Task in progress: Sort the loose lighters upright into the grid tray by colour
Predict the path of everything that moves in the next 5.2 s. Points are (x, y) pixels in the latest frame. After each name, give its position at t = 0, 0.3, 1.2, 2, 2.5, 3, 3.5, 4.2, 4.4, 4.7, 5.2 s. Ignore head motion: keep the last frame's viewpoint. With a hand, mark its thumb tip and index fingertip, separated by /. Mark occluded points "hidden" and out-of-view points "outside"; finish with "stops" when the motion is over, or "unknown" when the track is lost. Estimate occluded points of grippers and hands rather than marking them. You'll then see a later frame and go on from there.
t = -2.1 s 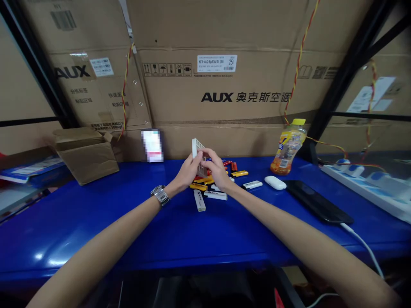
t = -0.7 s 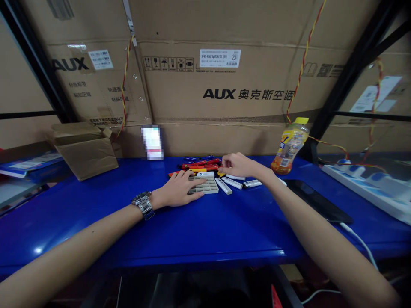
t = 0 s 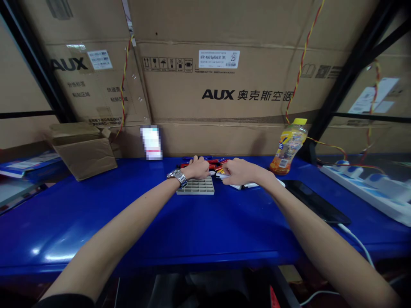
grey grid tray: (196, 186) (196, 186) hidden (206, 178) (200, 177) stops
white lighter: (211, 173) (214, 166) hidden (196, 180) (188, 166) (184, 166) (178, 165) (179, 168) (180, 168) (179, 164) (189, 161)
white lighter: hidden hidden hidden hidden hidden (212, 162) (217, 159) (220, 163) (219, 163) (218, 163) (213, 162)
left hand: (211, 174)/(205, 174) (214, 168)/(210, 165) unknown
right hand: (225, 181)/(229, 179) (231, 172)/(228, 174) (230, 186)/(234, 182) (236, 194)/(232, 194) (200, 194)/(197, 191) (203, 160)/(208, 165) (210, 153)/(213, 165) (209, 164)/(218, 170) (209, 165)/(217, 171) (204, 165)/(217, 170) (210, 158)/(208, 161)

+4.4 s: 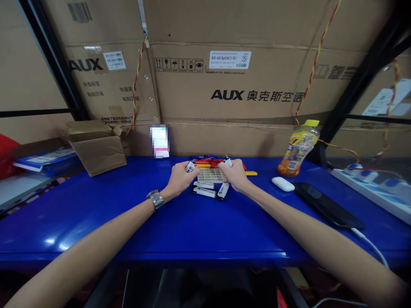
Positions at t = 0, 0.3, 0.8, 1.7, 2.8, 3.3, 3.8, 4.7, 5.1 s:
white lighter: (191, 166) (190, 162) (198, 160) hidden (200, 167) (200, 167) (200, 167) hidden hidden
white lighter: (228, 163) (227, 162) (222, 161) (212, 161) (197, 163) hidden hidden hidden hidden
white lighter: (205, 185) (205, 185) (205, 185) (205, 185) (205, 185) (205, 185) (205, 183) (199, 158) (199, 160)
white lighter: (223, 191) (223, 191) (223, 191) (223, 191) (223, 191) (221, 190) (220, 175) (230, 165) (232, 163)
left hand: (198, 168)/(192, 174) (198, 163)/(191, 169) (198, 157)/(197, 164) (214, 163)/(209, 167) (199, 162)/(201, 160) (197, 187)/(200, 184) (200, 187)/(195, 183) (208, 154)/(208, 160) (208, 162)/(198, 157)
right hand: (218, 165)/(226, 170) (214, 164)/(226, 170) (219, 158)/(217, 161) (211, 165)/(209, 161) (214, 177)/(213, 177) (229, 193)/(218, 190) (221, 180)/(220, 173) (227, 152)/(228, 169) (233, 154)/(232, 166)

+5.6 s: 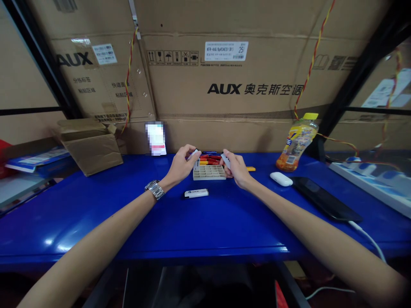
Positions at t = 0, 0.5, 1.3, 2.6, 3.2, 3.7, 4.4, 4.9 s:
white lighter: (193, 155) (195, 164) hidden hidden hidden hidden hidden hidden
white lighter: (226, 160) (222, 163) (212, 164) hidden hidden hidden hidden hidden
white lighter: (196, 193) (196, 193) (196, 193) (202, 179) (193, 189) (197, 192) (195, 159) (194, 155)
left hand: (200, 153)/(197, 154) (197, 160)/(194, 166) (207, 160)/(205, 159) (203, 184)/(198, 179) (212, 188)/(208, 176) (206, 192)/(199, 188) (204, 161)/(194, 163) (204, 152)/(201, 157)
right hand: (225, 148)/(222, 163) (219, 152)/(218, 165) (215, 153)/(213, 164) (215, 157)/(213, 163) stops

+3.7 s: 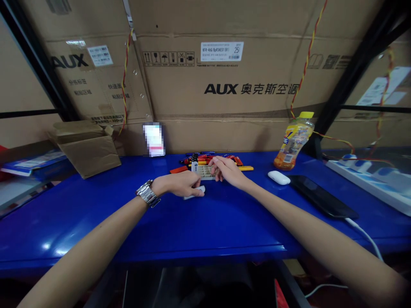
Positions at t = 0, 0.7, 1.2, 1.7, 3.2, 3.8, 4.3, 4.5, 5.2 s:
grey grid tray: (204, 172) (204, 172) (204, 172) (204, 172) (206, 181) stops
white lighter: (195, 192) (192, 159) (191, 155) (195, 169) (191, 179) stops
red lighter: (179, 169) hidden hidden hidden (180, 159) (180, 157) stops
red lighter: hidden hidden hidden hidden hidden (197, 158) (210, 146) (217, 152) (225, 154)
left hand: (204, 192)/(197, 188) (202, 161)/(191, 164) (201, 152)/(198, 158) (201, 165)/(195, 172) (182, 162)/(181, 161) (182, 162)/(184, 160) (183, 144)/(182, 158) (184, 143)/(183, 161) (181, 149)/(184, 156)
right hand: (213, 158)/(210, 166) (211, 158)/(210, 166) (211, 158)/(210, 166) (212, 160)/(209, 169) (212, 168)/(212, 171) (195, 161)/(194, 159) (207, 147)/(206, 148) (216, 145)/(211, 150) (214, 153)/(224, 160)

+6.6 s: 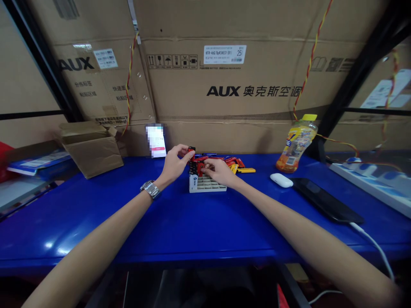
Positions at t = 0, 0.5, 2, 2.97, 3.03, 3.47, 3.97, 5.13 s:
red lighter: (187, 151) (196, 164) (200, 173) stops
red lighter: hidden hidden (228, 164) (216, 155) (213, 152) (188, 147) hidden (186, 153)
red lighter: hidden hidden hidden hidden hidden hidden (229, 162) (222, 153)
left hand: (193, 152)/(191, 152) (205, 165)/(202, 163) (186, 156)/(188, 161) (188, 149)/(192, 150) (192, 148)/(195, 150) (195, 145)/(195, 150) unknown
right hand: (201, 169)/(202, 171) (214, 162)/(208, 159) (233, 157)/(229, 159) (217, 159)/(217, 152) (214, 155)/(216, 148) (210, 155)/(209, 153) (222, 165)/(235, 164) (217, 158)/(218, 150)

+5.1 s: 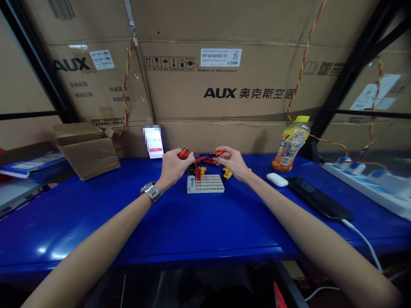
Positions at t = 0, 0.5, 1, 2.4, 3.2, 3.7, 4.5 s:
red lighter: (184, 154) (191, 151) (199, 165) (199, 179) stops
red lighter: (220, 153) (223, 154) (227, 158) (209, 173) hidden hidden hidden
red lighter: hidden hidden hidden hidden (236, 162) (234, 164) (210, 159)
left hand: (192, 154)/(180, 162) (196, 148)/(200, 150) (204, 156)/(203, 152) (197, 162)/(197, 165) (197, 159)/(197, 164) (197, 161)/(197, 165) (208, 165)/(208, 152)
right hand: (214, 158)/(215, 151) (217, 151)/(220, 155) (220, 150)/(225, 160) (207, 165)/(211, 165) (235, 154)/(235, 156) (231, 163)/(239, 166) (210, 161)/(212, 145)

